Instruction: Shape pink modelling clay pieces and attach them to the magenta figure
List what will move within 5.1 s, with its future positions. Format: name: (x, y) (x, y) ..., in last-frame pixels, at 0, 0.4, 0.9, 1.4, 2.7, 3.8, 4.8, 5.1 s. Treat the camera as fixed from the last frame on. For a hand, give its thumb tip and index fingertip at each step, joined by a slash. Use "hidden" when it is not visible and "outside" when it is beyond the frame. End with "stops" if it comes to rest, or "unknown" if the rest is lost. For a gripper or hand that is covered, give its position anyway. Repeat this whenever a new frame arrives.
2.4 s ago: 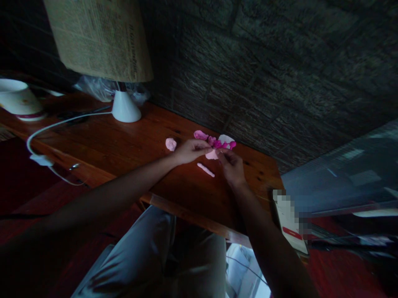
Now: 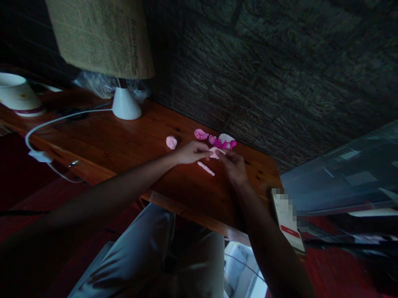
left hand: (213, 155)/(209, 160) (212, 153)/(207, 158) (212, 149)/(207, 156) (212, 151)/(210, 154) (212, 149)/(213, 146) (212, 150)/(211, 153) stops

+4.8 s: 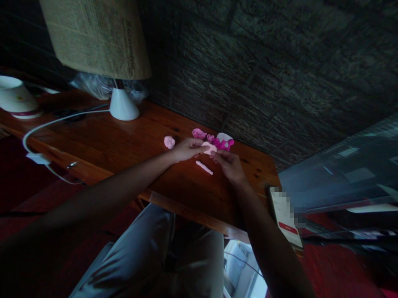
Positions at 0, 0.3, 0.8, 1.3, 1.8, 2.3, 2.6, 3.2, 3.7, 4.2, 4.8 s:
flattened light pink clay piece: (209, 148) (212, 145) (212, 145) (220, 144) (218, 146) (218, 148) (218, 148) (215, 149) (215, 148) stops
light pink clay stick: (204, 167) (204, 167) (204, 167) (207, 165) (209, 153) (209, 153) (208, 156) (209, 159) (207, 158) (205, 159) (203, 154)
left hand: (210, 149)/(206, 154) (211, 150)/(208, 155) (210, 151)/(208, 155) (207, 168)/(206, 166) (209, 154)/(211, 154) (209, 149)/(207, 149) (210, 153)/(212, 145) (209, 157)/(209, 151) (210, 156)/(211, 149) (210, 155)/(211, 146) (210, 151)/(210, 147)
right hand: (210, 153)/(209, 157) (214, 150)/(212, 153) (212, 151)/(211, 153) (220, 149)/(224, 144) (222, 147)/(220, 146) (218, 148)/(219, 146) (218, 148)/(218, 146) (214, 150)/(215, 146) stops

